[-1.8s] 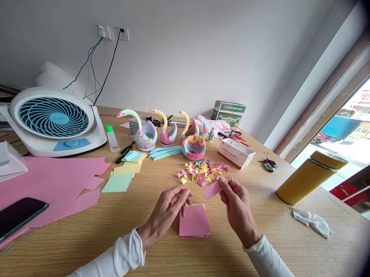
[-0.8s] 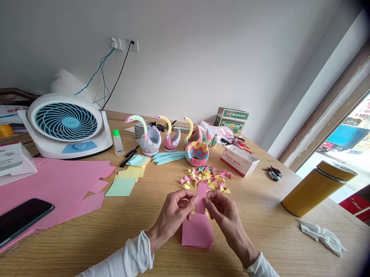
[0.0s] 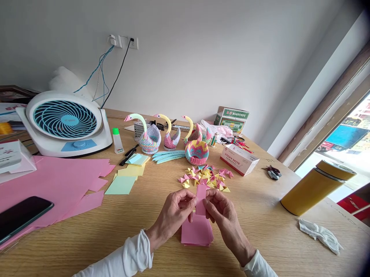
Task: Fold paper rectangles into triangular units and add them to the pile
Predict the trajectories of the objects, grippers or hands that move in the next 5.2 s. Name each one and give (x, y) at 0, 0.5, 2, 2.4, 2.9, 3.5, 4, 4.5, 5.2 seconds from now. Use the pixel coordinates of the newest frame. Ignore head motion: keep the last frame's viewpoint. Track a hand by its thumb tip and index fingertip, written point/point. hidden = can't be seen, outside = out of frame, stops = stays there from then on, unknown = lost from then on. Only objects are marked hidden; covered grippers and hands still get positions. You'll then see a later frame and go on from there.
small pink paper rectangle: (201, 199) (202, 205) (201, 200) (202, 201) (202, 201) (201, 203) (203, 209) (198, 201) (197, 206)
left hand: (200, 199)/(198, 206) (200, 195)/(199, 209) (204, 201)/(202, 203) (206, 202)/(204, 203) (203, 203)/(201, 204) (206, 204)/(203, 206) (204, 207)/(201, 211) (198, 199)/(196, 204) (198, 202)/(196, 207)
right hand: (205, 198)/(203, 198) (206, 199)/(204, 204) (207, 199)/(203, 201) (208, 199)/(205, 203) (208, 201)/(204, 203) (208, 203)/(205, 206) (207, 202)/(206, 209) (206, 199)/(203, 199) (202, 202)/(200, 207)

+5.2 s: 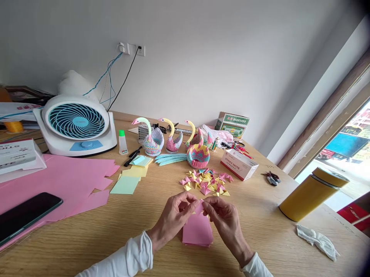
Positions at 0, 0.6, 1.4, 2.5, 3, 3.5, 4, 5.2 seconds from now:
small pink paper rectangle: (199, 206) (203, 204) (195, 203) (195, 198) (196, 198) (197, 196) (199, 192) (200, 194)
right hand: (203, 203)/(201, 208) (208, 199)/(202, 198) (201, 213)/(194, 209) (204, 204)/(203, 210) (203, 201)/(203, 208) (203, 203)/(203, 204) (201, 203)/(205, 209) (200, 203)/(203, 212)

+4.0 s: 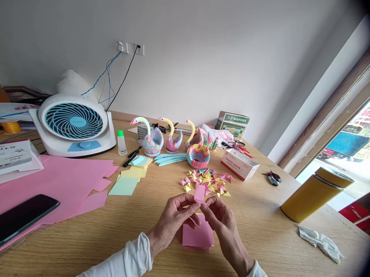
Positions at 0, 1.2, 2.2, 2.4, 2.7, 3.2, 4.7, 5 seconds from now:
small pink paper rectangle: (199, 194) (200, 196) (202, 211) (201, 212) (202, 212) (201, 215) (201, 210) (197, 201)
left hand: (203, 204)/(201, 206) (201, 203)/(200, 206) (202, 203)/(202, 211) (201, 205)/(200, 213) (203, 206)/(201, 213) (203, 209)/(202, 214) (199, 204)/(200, 206) (195, 196)/(194, 197)
right hand: (202, 206)/(206, 212) (200, 206)/(204, 215) (206, 207)/(204, 209) (206, 210)/(205, 215) (208, 209)/(204, 214) (203, 206)/(201, 210) (202, 204)/(202, 211) (199, 205)/(194, 203)

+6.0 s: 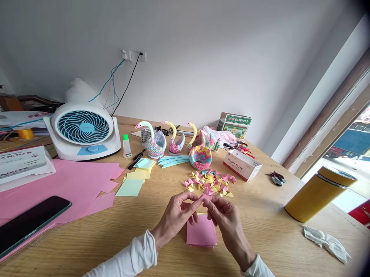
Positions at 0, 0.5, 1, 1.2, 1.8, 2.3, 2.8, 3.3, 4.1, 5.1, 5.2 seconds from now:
left hand: (204, 202)/(203, 203) (205, 206)/(205, 207) (203, 206)/(203, 209) (202, 203)/(200, 208) (203, 202)/(199, 203) (203, 204)/(203, 201) (202, 204)/(201, 200) (201, 203)/(198, 201) (198, 199)/(196, 200) stops
right hand: (205, 200)/(205, 207) (204, 202)/(203, 208) (203, 205)/(202, 211) (202, 205)/(201, 212) (204, 204)/(202, 200) (206, 204)/(202, 193) (207, 204)/(204, 192) stops

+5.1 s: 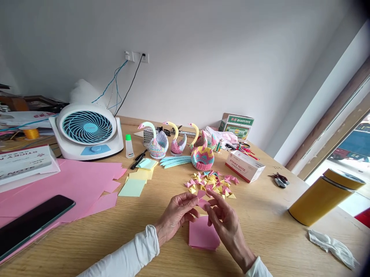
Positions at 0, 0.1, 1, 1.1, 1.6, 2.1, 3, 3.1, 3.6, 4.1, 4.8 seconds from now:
small pink paper rectangle: (202, 199) (201, 200) (206, 200) (206, 199) (200, 197) (202, 198) (203, 210) stops
left hand: (199, 201)/(198, 200) (199, 200)/(199, 201) (201, 204)/(198, 194) (201, 205)/(200, 191) (200, 199)/(199, 200) (201, 202)/(200, 205) (203, 204)/(203, 210) stops
right hand: (206, 205)/(206, 191) (206, 205)/(206, 191) (211, 199)/(209, 189) (212, 199)/(209, 191) (209, 201)/(207, 199) (203, 207)/(207, 201) (206, 206)/(205, 204) (205, 206)/(204, 203) (206, 206)/(205, 202) (207, 204)/(207, 205) (206, 204)/(206, 212)

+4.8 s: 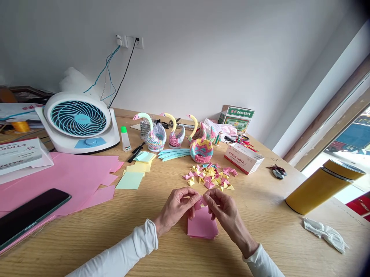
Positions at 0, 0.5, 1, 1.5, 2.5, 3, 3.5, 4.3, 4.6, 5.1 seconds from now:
small pink paper rectangle: (201, 202) (199, 203) (200, 203) (199, 204) (204, 192) (202, 194) (202, 196) (200, 199) (199, 201) (198, 202)
left hand: (201, 196)/(201, 201) (201, 196)/(201, 202) (202, 197)/(201, 200) (203, 196)/(201, 202) (207, 199)/(205, 195) (203, 194)/(204, 196) (205, 196)/(206, 199) (202, 197)/(203, 210) (200, 199)/(201, 209) (199, 199)/(200, 206)
right hand: (204, 196)/(205, 203) (204, 196)/(204, 203) (204, 196)/(204, 203) (202, 197)/(205, 204) (204, 195)/(204, 197) (203, 197)/(204, 199) (202, 193)/(201, 191) (203, 194)/(202, 199) (200, 195)/(201, 201) (199, 198)/(199, 202)

